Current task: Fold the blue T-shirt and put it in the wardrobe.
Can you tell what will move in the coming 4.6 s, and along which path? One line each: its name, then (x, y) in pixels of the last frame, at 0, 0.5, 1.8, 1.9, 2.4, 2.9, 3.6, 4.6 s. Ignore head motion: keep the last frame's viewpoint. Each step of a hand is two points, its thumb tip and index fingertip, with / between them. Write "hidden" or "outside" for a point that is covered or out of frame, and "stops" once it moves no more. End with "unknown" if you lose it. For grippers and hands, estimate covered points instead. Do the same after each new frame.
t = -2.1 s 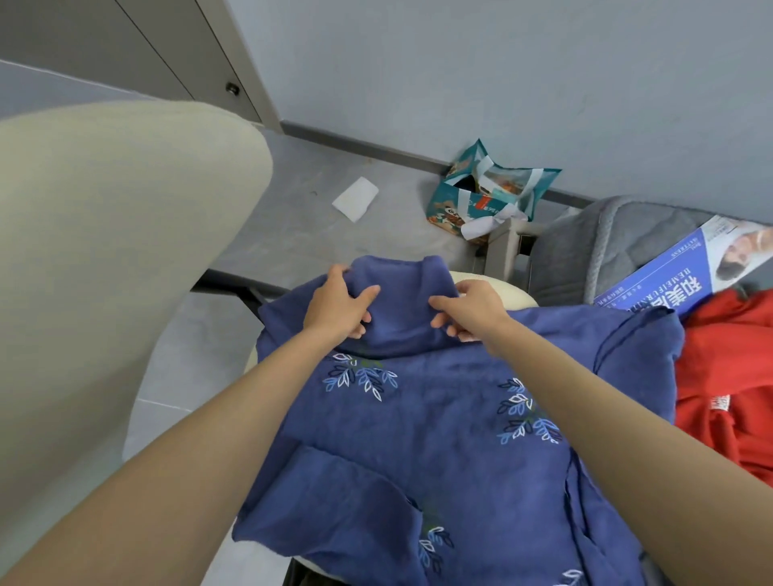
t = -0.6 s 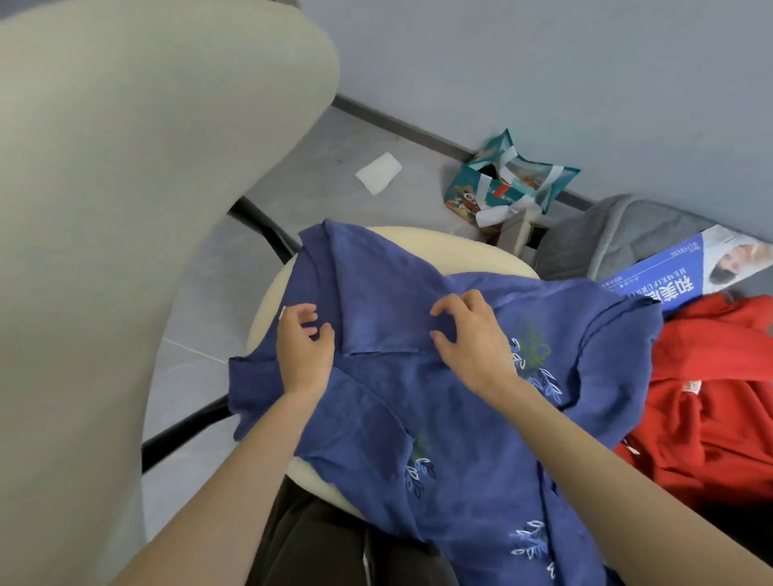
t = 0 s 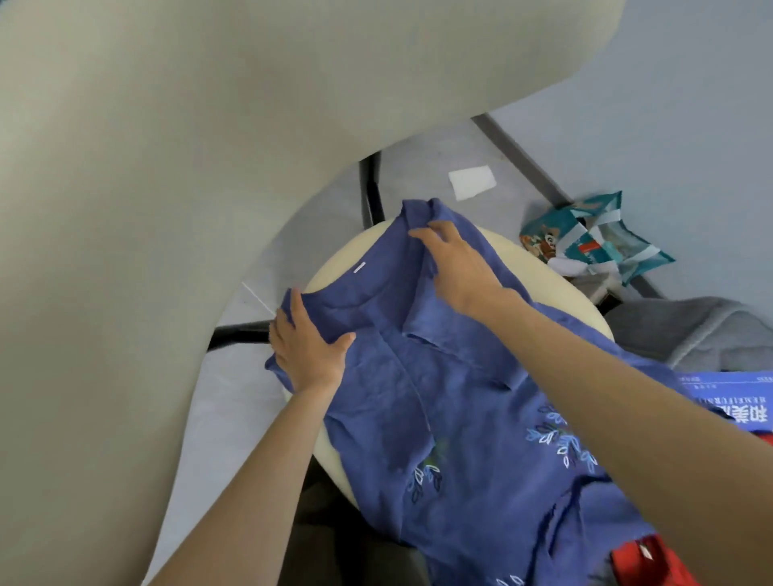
blue T-shirt with leaf embroidery: (471, 417) (471, 413) (459, 386) (459, 376) (458, 384) (450, 381) (756, 424) outside
left hand: (355, 331)/(292, 288) (339, 338)/(323, 336) (418, 390)/(426, 361) (444, 444)/(446, 400) (396, 376)/(393, 329) (377, 343)/(362, 334) (663, 266)/(597, 207) outside
right hand: (438, 269)/(415, 228) (440, 262)/(440, 249) (550, 303)/(549, 288) (554, 346)/(556, 314) (567, 360)/(582, 339) (495, 290)/(476, 244) outside outside

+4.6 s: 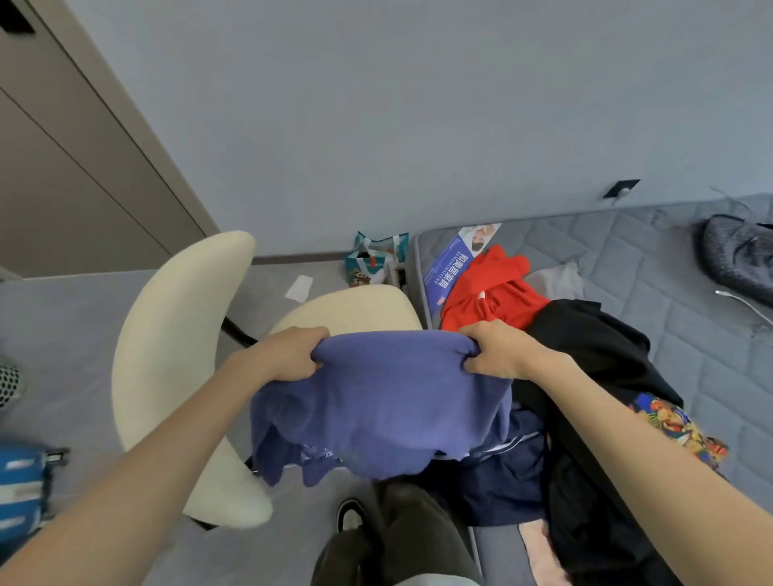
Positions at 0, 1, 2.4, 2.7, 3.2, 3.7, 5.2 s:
blue T-shirt with leaf embroidery: (386, 393) (358, 326) (372, 363) (376, 366) (373, 362) (370, 364) (355, 356)
left hand: (315, 360)/(318, 356) (290, 341)/(301, 317) (344, 352)/(334, 350) (365, 340)/(353, 346) (360, 335)/(341, 332) (354, 350)/(355, 324) (330, 364)/(326, 361)
right hand: (467, 363)/(463, 357) (414, 332)/(400, 321) (410, 337)/(399, 327) (393, 344)/(416, 347) (396, 336)/(410, 333) (393, 352)/(391, 330) (390, 354)/(392, 345)

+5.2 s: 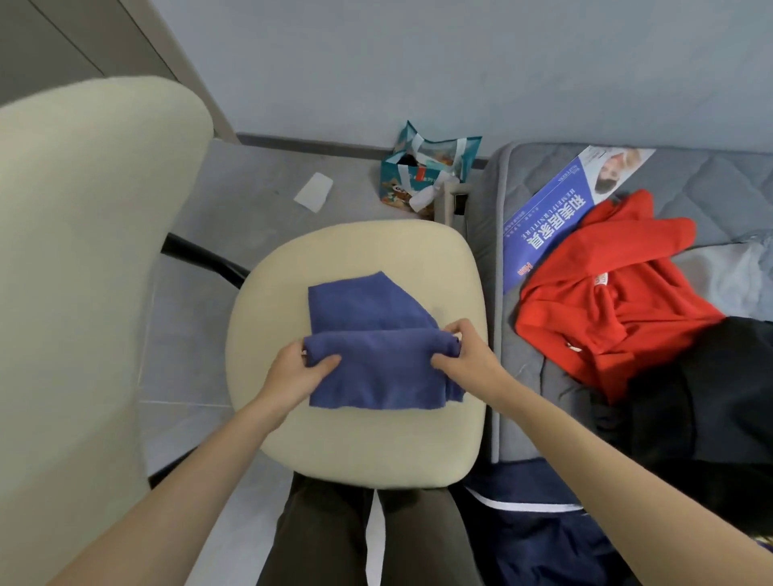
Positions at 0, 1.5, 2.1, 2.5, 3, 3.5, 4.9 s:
blue T-shirt with leaf embroidery: (380, 350) (374, 310) outside hidden hidden hidden hidden
left hand: (338, 355)/(332, 350) (314, 270)/(314, 272) outside unknown
right hand: (436, 358)/(442, 344) (423, 269)/(420, 286) outside/(433, 557) unknown

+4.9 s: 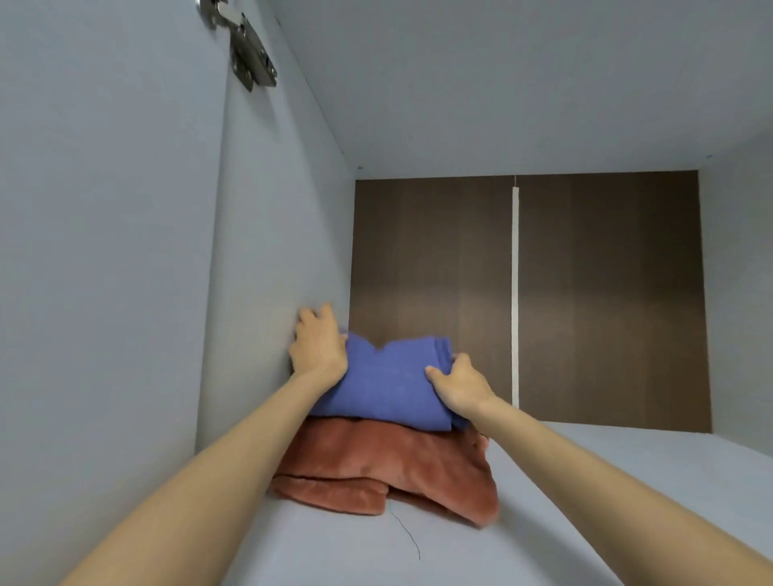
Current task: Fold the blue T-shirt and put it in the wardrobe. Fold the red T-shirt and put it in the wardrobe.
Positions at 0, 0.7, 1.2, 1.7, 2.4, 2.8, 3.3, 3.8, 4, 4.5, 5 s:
blue T-shirt with leaf embroidery: (389, 383) (401, 395) (382, 435) (382, 435) hidden hidden hidden hidden hidden hidden hidden
left hand: (341, 328)/(328, 308) (379, 351)/(373, 333) (558, 443)/(533, 383) unknown
right hand: (428, 363)/(446, 360) (443, 364)/(436, 353) (712, 472)/(663, 440) unknown

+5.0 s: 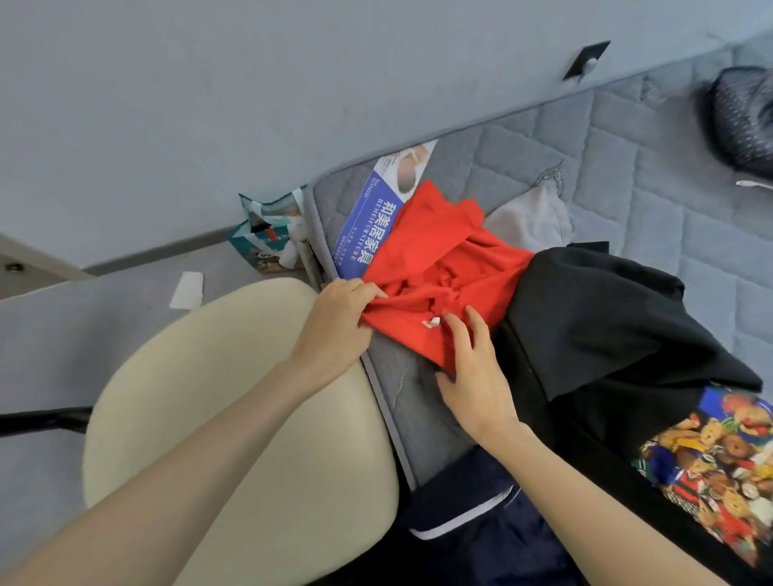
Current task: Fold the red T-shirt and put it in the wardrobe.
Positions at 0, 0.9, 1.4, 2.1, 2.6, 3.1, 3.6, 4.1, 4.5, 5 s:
red collared T-shirt: (441, 272) outside hidden (280, 437) (285, 438) (293, 421) (277, 434) (281, 438) (291, 428) (291, 428)

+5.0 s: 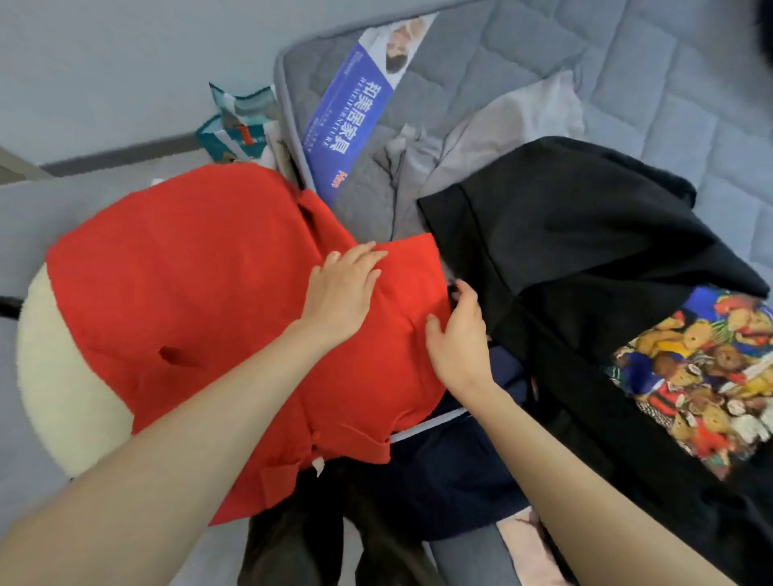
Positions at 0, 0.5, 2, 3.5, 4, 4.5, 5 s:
red collared T-shirt: (248, 326) (273, 329) (254, 324) (213, 311) (219, 310) (216, 309) (219, 365)
left hand: (379, 269)/(386, 246) (399, 234)/(406, 226) (231, 510)/(226, 436) (66, 339)/(57, 319) (198, 394)/(192, 350) (221, 457)/(190, 385) (170, 552)/(204, 456)
right hand: (433, 316)/(455, 285) (464, 286)/(462, 292) (380, 403)/(335, 369) (303, 264)/(280, 229) (287, 332)/(271, 317) (343, 390)/(265, 348) (347, 420)/(273, 419)

